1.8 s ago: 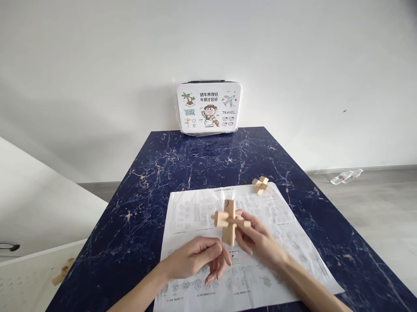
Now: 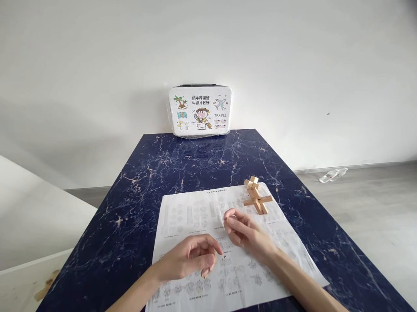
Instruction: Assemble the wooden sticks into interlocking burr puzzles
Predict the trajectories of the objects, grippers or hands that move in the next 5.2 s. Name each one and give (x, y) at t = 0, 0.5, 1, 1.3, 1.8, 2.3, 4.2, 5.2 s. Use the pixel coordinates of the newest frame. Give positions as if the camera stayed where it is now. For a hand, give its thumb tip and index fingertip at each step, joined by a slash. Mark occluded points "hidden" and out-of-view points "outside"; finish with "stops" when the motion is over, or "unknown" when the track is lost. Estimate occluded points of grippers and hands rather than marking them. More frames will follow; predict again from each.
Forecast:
small pale wooden burr puzzle: (251, 184) (251, 184) (251, 184) (251, 184) (251, 184) (251, 184) (199, 232) (201, 229)
brown wooden slat with cross-shaped slot: (258, 201) (258, 201) (258, 201) (258, 201) (262, 202) (271, 201) stops
brown wooden slat with C-shaped notch: (257, 201) (257, 201) (257, 201) (257, 201) (262, 202) (269, 201) stops
brown wooden slat with straight slot: (257, 201) (257, 201) (257, 201) (257, 201) (262, 202) (269, 201) stops
left hand: (218, 260)/(222, 259) (195, 219)/(200, 226) stops
right hand: (227, 218)/(226, 222) (222, 225)/(221, 230) (224, 223)/(224, 229) (232, 210)/(227, 204) (238, 206)/(244, 189) (243, 202)/(254, 183) (212, 233)/(210, 240) (215, 228)/(206, 222)

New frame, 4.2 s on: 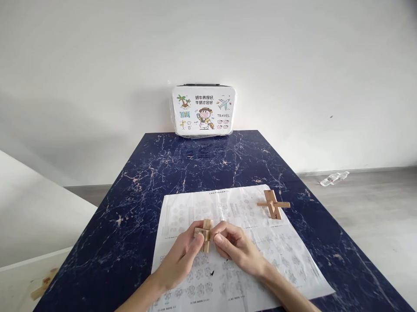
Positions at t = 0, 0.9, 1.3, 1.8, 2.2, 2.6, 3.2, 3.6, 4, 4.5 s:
small pale wooden burr puzzle: (205, 235) (206, 231) (207, 233) (206, 228) (197, 219) (204, 223) (209, 229) (213, 227) (210, 225) (206, 227)
right hand: (216, 235)/(213, 242) (218, 230)/(209, 223) (217, 233)/(208, 226) (216, 234)/(213, 213) (222, 220)/(218, 214) (214, 238)/(211, 229) (216, 234)/(214, 234) (221, 224)/(221, 228) (224, 218)/(223, 218) (220, 224)/(212, 223)

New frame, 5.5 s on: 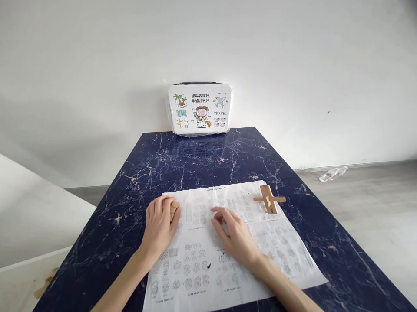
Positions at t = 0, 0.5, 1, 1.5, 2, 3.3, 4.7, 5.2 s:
brown wooden slat with cross-shaped slot: (270, 199) (271, 198) (265, 195) (218, 219) (198, 235) (197, 225) (198, 232) (194, 225)
brown wooden slat with C-shaped notch: (268, 199) (269, 198) (265, 195) (217, 220) (201, 237) (195, 228) (197, 235) (195, 227)
brown wooden slat with straight slot: (268, 199) (269, 198) (265, 195) (218, 219) (199, 233) (193, 222) (193, 228) (194, 225)
left hand: (178, 208)/(177, 202) (188, 217)/(194, 208) (191, 221)/(197, 215) (203, 239)/(201, 211) (212, 271)/(207, 214) (201, 253)/(200, 209) (204, 271)/(200, 212) (207, 250)/(194, 205)
right hand: (216, 219)/(212, 214) (243, 198)/(253, 196) (250, 198)/(257, 205) (220, 224)/(235, 249) (210, 242)/(220, 256) (203, 238)/(202, 232) (208, 239)/(207, 248) (214, 223)/(209, 225)

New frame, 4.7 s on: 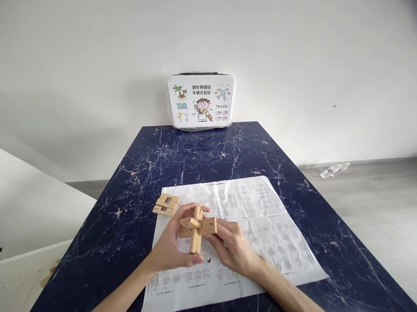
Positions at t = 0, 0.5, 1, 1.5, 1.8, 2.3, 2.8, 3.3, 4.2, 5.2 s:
brown wooden slat with cross-shaped slot: (198, 227) (194, 220) (201, 231) (201, 230) (200, 227) (197, 224) (201, 226) (201, 226) (203, 238) (224, 208)
brown wooden slat with straight slot: (194, 224) (194, 220) (201, 231) (201, 230) (201, 228) (201, 225) (201, 227) (202, 229) (205, 236) (197, 229)
left hand: (204, 266)/(200, 208) (208, 245)/(195, 200) (212, 258)/(203, 209) (213, 260)/(205, 207) (211, 262)/(203, 206) (208, 249)/(204, 210) (211, 252)/(206, 212) (210, 255)/(206, 212) (212, 252)/(206, 214) (209, 247)/(197, 203)
right hand: (208, 234)/(207, 242) (214, 218)/(209, 220) (211, 221)/(209, 231) (212, 222)/(210, 233) (210, 223)/(208, 235) (211, 227)/(211, 226) (214, 228)/(212, 231) (214, 230)/(211, 232) (198, 259)/(203, 210) (214, 230)/(209, 222)

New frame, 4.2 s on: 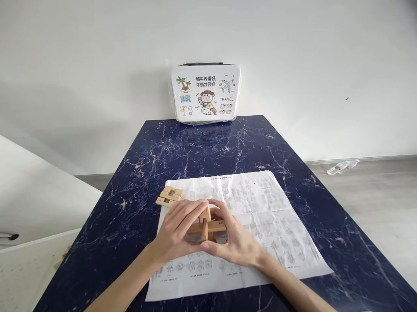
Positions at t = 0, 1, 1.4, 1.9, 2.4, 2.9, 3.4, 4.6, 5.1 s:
brown wooden slat with cross-shaped slot: (205, 229) (227, 201) stops
brown wooden slat with C-shaped notch: (205, 219) (199, 217) (200, 214) (201, 224) (201, 225) (203, 220) (211, 242) (214, 192) (200, 199)
brown wooden slat with straight slot: (207, 227) (200, 219) (202, 226) (209, 228) (210, 228) (212, 223) (217, 250) (237, 205) (233, 205)
left hand: (214, 243)/(209, 205) (211, 238)/(200, 194) (209, 233)/(201, 194) (210, 232)/(215, 214) (207, 227)/(211, 214) (209, 223)/(212, 216) (216, 240)/(215, 232) (212, 193)/(207, 203) (238, 210)/(233, 192)
right hand: (200, 249)/(205, 202) (217, 222)/(211, 214) (216, 224)/(211, 226) (221, 214)/(218, 227) (223, 218)/(221, 230) (225, 213)/(225, 227) (236, 237)/(231, 248) (244, 195)/(245, 200) (236, 192)/(239, 194)

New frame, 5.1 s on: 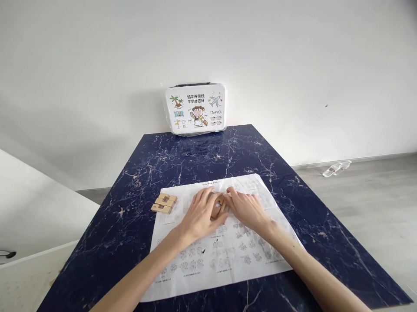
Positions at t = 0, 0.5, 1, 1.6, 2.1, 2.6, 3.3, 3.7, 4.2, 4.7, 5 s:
small pale wooden burr puzzle: (164, 204) (164, 204) (164, 204) (164, 204) (167, 195) (168, 195) (168, 194) stops
brown wooden slat with cross-shaped slot: (217, 207) (211, 226) (167, 229) (164, 220) stops
brown wooden slat with C-shaped notch: (191, 204) (176, 211) (160, 220) (164, 209) (165, 205) stops
brown wooden slat with straight slot: (224, 209) (217, 226) (171, 241) (161, 229) stops
left hand: (227, 213)/(222, 196) (216, 231)/(227, 211) (161, 247)/(185, 234) (157, 227)/(165, 205) (159, 189)/(163, 183) (162, 190)/(165, 185) (173, 199)/(169, 182) (179, 192)/(171, 178) stops

